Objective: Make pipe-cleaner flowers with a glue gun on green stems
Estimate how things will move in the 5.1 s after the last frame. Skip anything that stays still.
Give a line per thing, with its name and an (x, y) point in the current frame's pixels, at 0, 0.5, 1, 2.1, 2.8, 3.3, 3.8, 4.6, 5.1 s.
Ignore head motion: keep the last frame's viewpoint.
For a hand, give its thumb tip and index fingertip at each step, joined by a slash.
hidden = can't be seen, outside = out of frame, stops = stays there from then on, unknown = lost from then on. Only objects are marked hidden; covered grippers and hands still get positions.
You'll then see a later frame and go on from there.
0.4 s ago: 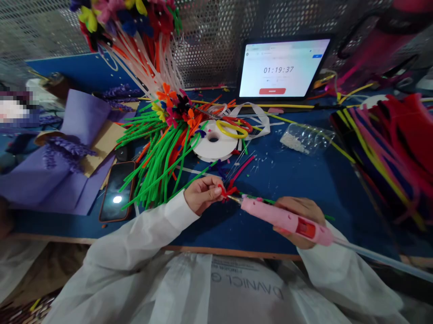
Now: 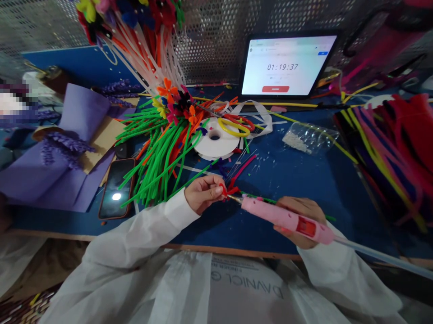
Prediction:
pink hot glue gun: (288, 221) (287, 219) (290, 217) (293, 215) (302, 214) (289, 206) (317, 171) (320, 173) (320, 173)
red pipe-cleaner petal: (225, 191) (225, 191) (224, 191) (223, 191) (222, 191) (223, 192) (220, 184) (216, 173) (219, 181)
green stem with red flower head: (235, 191) (235, 191) (235, 191) (235, 191) (235, 191) (235, 191) (235, 191) (236, 197) (236, 213)
left hand: (224, 190)/(222, 189) (223, 190)/(221, 189) (222, 189)/(221, 189) (221, 189)/(219, 189) (219, 189)/(219, 190) (219, 191)/(220, 191) (216, 185)/(215, 183) (212, 174)/(210, 171) (216, 182)/(216, 177)
right hand: (272, 227)/(278, 215) (272, 224)/(280, 216) (273, 221)/(282, 215) (275, 217)/(285, 214) (281, 213)/(287, 210) (276, 210)/(281, 206) (310, 178)/(293, 164) (242, 198)/(242, 191) (246, 203)/(243, 202)

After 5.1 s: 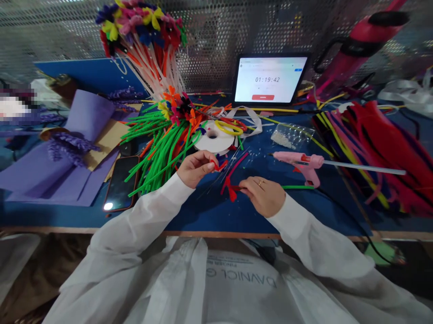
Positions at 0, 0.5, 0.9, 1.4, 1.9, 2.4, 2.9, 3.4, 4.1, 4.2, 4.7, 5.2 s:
red pipe-cleaner petal: (219, 167) (233, 192) (229, 197) (229, 200) (231, 202) (232, 204) stops
green stem with red flower head: (234, 190) (230, 193) (228, 185) (228, 187) (230, 189) (228, 182) (229, 185) (230, 185) (229, 182) (229, 182) (231, 183) (231, 186)
left hand: (217, 166)/(216, 164) (230, 187)/(231, 190) (233, 192)/(234, 199) (231, 195)/(235, 203) (231, 199)/(233, 205) (232, 201)/(235, 206) stops
right hand: (242, 188)/(239, 188) (242, 206)/(243, 205) (242, 206)/(246, 207) (241, 207)/(245, 208) (242, 208)/(245, 207) (243, 208)/(247, 208) (242, 210)/(245, 209) (242, 209)/(245, 210) (244, 209)/(243, 208) (245, 209)/(243, 208) (240, 212)/(245, 209) (243, 207)/(248, 212)

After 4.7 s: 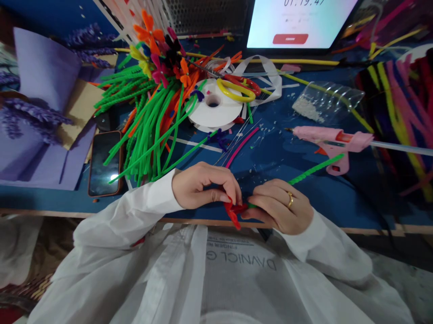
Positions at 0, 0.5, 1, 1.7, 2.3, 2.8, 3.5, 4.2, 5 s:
red pipe-cleaner petal: (233, 205) (233, 206) (234, 210) (234, 213) (233, 214) (229, 213) (227, 209) (232, 211) (234, 211)
green stem with red flower head: (237, 214) (236, 216) (234, 220) (234, 224) (233, 224) (233, 224) (249, 217) (250, 219) (245, 217)
left hand: (235, 199)/(235, 207) (234, 200)/(236, 208) (233, 203)/(235, 215) (231, 204)/(233, 217) (234, 206)/(232, 217) (241, 204)/(232, 216) (243, 207)/(234, 203) (242, 206)/(238, 205) (234, 202)/(239, 208)
right hand: (244, 209)/(250, 205) (248, 201)/(254, 209) (252, 200)/(253, 211) (251, 209)/(253, 215) (248, 214)/(254, 217) (250, 207)/(254, 216) (254, 207)/(260, 207) (255, 213)/(261, 211) (250, 207)/(261, 213)

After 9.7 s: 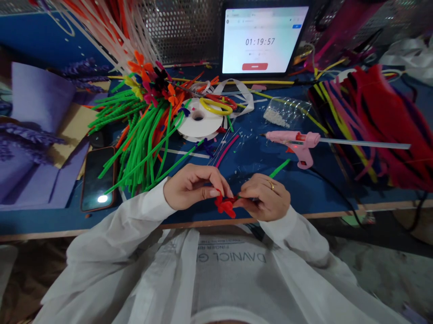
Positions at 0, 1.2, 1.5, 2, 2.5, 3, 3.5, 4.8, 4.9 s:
red pipe-cleaner petal: (219, 201) (221, 194) (220, 193) (220, 194) (219, 209) (221, 195) stops
green stem with red flower head: (229, 207) (236, 201) (235, 202) (235, 204) (230, 222) (231, 204) (235, 188) stops
left hand: (223, 194)/(223, 198) (228, 192)/(224, 189) (231, 196)/(223, 191) (230, 197)/(222, 193) (224, 214)/(224, 211) (226, 201)/(223, 199) (222, 189)/(221, 195) (224, 185)/(223, 185) (225, 186)/(223, 187)
right hand: (233, 198)/(242, 201) (235, 201)/(237, 201) (235, 201)/(238, 202) (234, 200)/(246, 208) (231, 223)/(243, 220) (232, 205)/(246, 209) (246, 184)/(242, 185) (236, 190)/(233, 188) (236, 191)/(233, 190)

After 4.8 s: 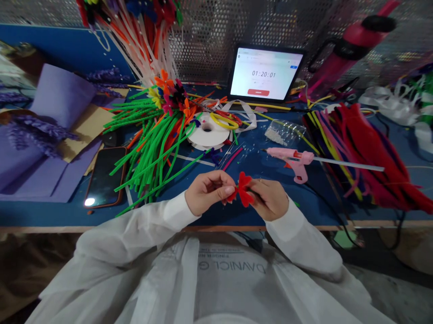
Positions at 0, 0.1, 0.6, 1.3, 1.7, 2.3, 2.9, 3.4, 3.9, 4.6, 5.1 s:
left hand: (236, 188)/(232, 190) (237, 190)/(232, 191) (237, 192)/(231, 192) (237, 194)/(230, 193) (237, 195)/(232, 193) (235, 192)/(227, 184) (235, 194)/(224, 181) (234, 192)/(226, 181) (223, 175)/(220, 176) (234, 213)/(251, 215) (235, 210)/(238, 222)

